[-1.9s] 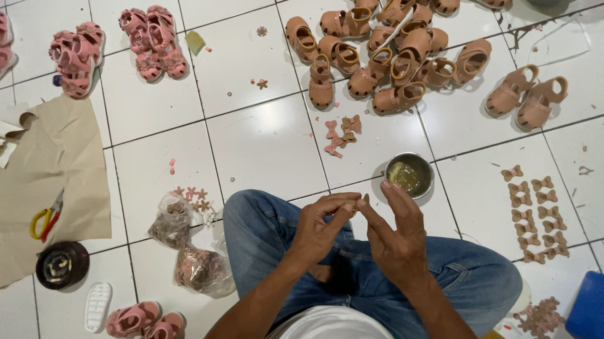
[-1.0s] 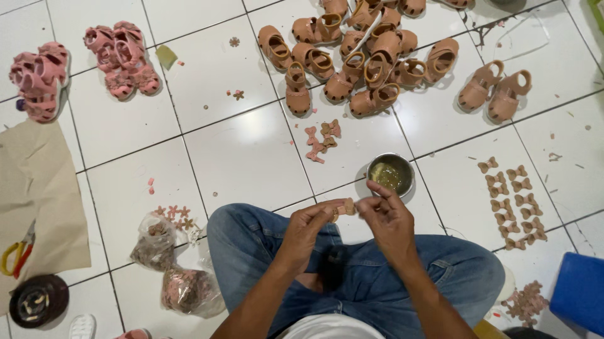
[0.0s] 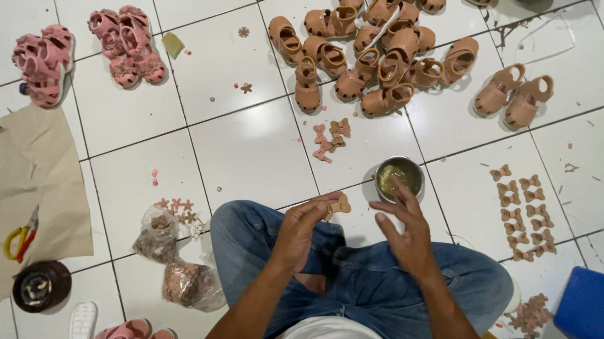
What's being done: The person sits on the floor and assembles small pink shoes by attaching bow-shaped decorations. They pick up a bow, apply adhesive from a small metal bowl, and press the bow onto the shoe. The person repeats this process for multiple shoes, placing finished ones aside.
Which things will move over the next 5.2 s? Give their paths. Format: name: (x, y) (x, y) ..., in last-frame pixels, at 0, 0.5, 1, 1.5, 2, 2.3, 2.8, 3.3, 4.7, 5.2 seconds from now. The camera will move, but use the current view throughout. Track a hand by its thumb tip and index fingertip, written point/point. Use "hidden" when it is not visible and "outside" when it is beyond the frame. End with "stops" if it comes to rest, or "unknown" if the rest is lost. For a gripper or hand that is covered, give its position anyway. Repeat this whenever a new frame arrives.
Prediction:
small tan and pink bow: (337, 205) (345, 214) (341, 211) (334, 205) (328, 202) (335, 207) (325, 195) (306, 194) (336, 201) (333, 202)
left hand: (323, 204)/(341, 202) (332, 210)/(348, 205) (328, 206)/(345, 204) (319, 202)/(336, 198) (311, 201)/(330, 194) (321, 204)/(340, 203) (312, 198)/(326, 195) (294, 196)/(304, 197) (326, 206)/(337, 202) (323, 202)/(332, 196)
right hand: (379, 217)/(374, 207) (361, 228)/(350, 212) (368, 235)/(357, 218) (385, 202)/(391, 182) (381, 206)/(393, 201) (360, 232)/(350, 212) (380, 212)/(389, 189) (373, 190)/(388, 176) (348, 224)/(332, 206) (365, 221)/(363, 201)

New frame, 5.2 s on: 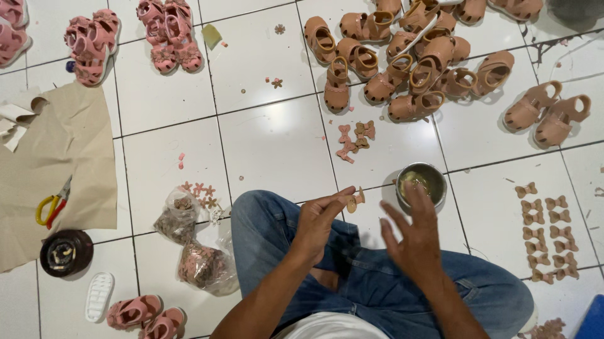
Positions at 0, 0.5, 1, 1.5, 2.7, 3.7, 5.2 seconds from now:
small tan and pink bow: (355, 200) (351, 198) (360, 197) (361, 200) (435, 235) (559, 191) (553, 188)
left hand: (345, 199)/(355, 194) (340, 200)/(351, 197) (349, 198)/(360, 196) (349, 199)/(360, 198) (428, 229)/(443, 233) (586, 291)/(595, 286) (592, 284)/(582, 278)
right hand: (384, 222)/(384, 203) (403, 195)/(427, 187) (382, 222)/(373, 205) (368, 229)/(356, 209) (467, 240)/(463, 221) (555, 186)/(569, 181) (562, 200)/(597, 188)

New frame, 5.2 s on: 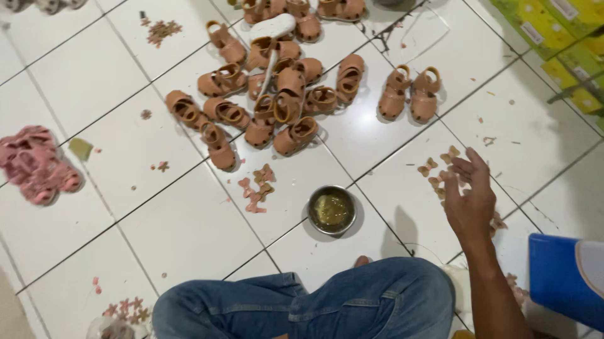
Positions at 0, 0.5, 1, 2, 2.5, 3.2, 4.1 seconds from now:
tan toddler sandal: (294, 137) (294, 137) (291, 138) (263, 270) (255, 295) (265, 285) (243, 304)
right hand: (451, 173)/(471, 151) (405, 190)/(423, 162) (299, 137)/(304, 101) (292, 271)/(300, 219) (269, 295)/(269, 260) (276, 293)/(276, 256) (284, 317)/(272, 303)

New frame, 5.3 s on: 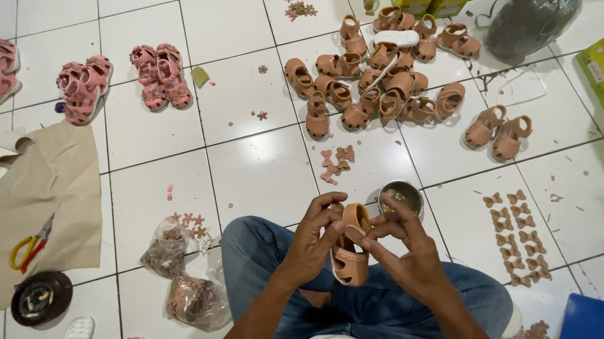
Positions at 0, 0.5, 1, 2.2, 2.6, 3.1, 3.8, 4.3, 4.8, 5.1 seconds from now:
tan toddler sandal: (351, 247) (363, 249) (351, 222) (325, 210) (327, 207) (329, 208) (335, 205) (330, 206) (334, 205) (350, 209)
left hand: (341, 222)/(346, 231) (349, 227)/(357, 229) (338, 219)/(334, 197) (295, 186)/(320, 175) (297, 183)/(322, 173) (302, 184)/(323, 174) (314, 184)/(326, 169) (314, 184)/(325, 180) (318, 189)/(324, 178) (337, 193)/(336, 182)
right hand: (366, 245)/(385, 195) (365, 242)/(376, 194) (360, 226)/(390, 192) (387, 224)/(371, 209) (389, 232)/(347, 194) (382, 227)/(346, 192) (373, 233)/(350, 195) (350, 248)/(347, 196) (387, 225)/(362, 200) (347, 239)/(375, 198)

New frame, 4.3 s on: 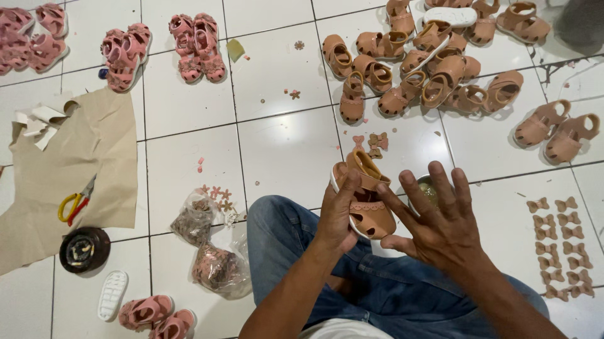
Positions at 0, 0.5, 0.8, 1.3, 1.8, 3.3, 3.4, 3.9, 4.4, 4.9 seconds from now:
tan toddler sandal: (364, 198) (366, 196) (379, 201) (496, 134) (518, 116) (510, 125) stops
small tan and pink bow: (377, 140) (377, 140) (377, 140) (377, 140) (377, 140) (367, 186) (369, 199) (350, 201) (361, 203) (389, 227)
left hand: (348, 172)/(359, 169) (351, 177)/(357, 166) (369, 183)/(368, 170) (352, 197)/(349, 188) (345, 188)/(346, 184) (355, 185)/(364, 192) (362, 191)/(366, 193) (341, 196)/(346, 199) (352, 198)/(357, 198) (379, 211)/(389, 216)
right hand: (380, 241)/(381, 188) (422, 223)/(396, 193) (374, 230)/(408, 191) (476, 141)/(518, 144) (474, 113)/(520, 86) (376, 189)/(387, 163) (380, 202)/(385, 179) (400, 214)/(413, 200) (409, 215)/(421, 213) (405, 215)/(415, 190)

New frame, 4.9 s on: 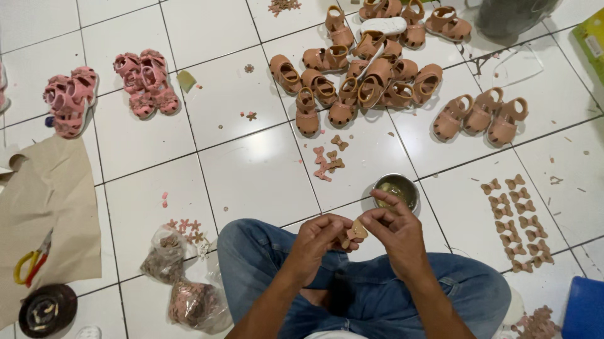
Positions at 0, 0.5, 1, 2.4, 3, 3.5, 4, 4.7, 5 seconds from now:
small tan and pink bow: (352, 234) (360, 230) (366, 224) (362, 224) (357, 221) (352, 219) (348, 215) (314, 209) (324, 210)
left hand: (339, 220)/(351, 222) (348, 228)/(357, 230) (352, 224)/(367, 225) (353, 226)/(365, 218) (348, 222)/(363, 221) (343, 219)/(360, 221) (336, 214)/(353, 212) (304, 213)/(313, 213) (311, 212)/(323, 211)
right hand: (366, 219)/(374, 193) (370, 226)/(381, 195) (378, 244)/(372, 228) (376, 233)/(387, 207) (376, 245)/(365, 229) (373, 244)/(358, 228) (372, 241)/(364, 224) (382, 210)/(395, 206) (382, 218)/(388, 218)

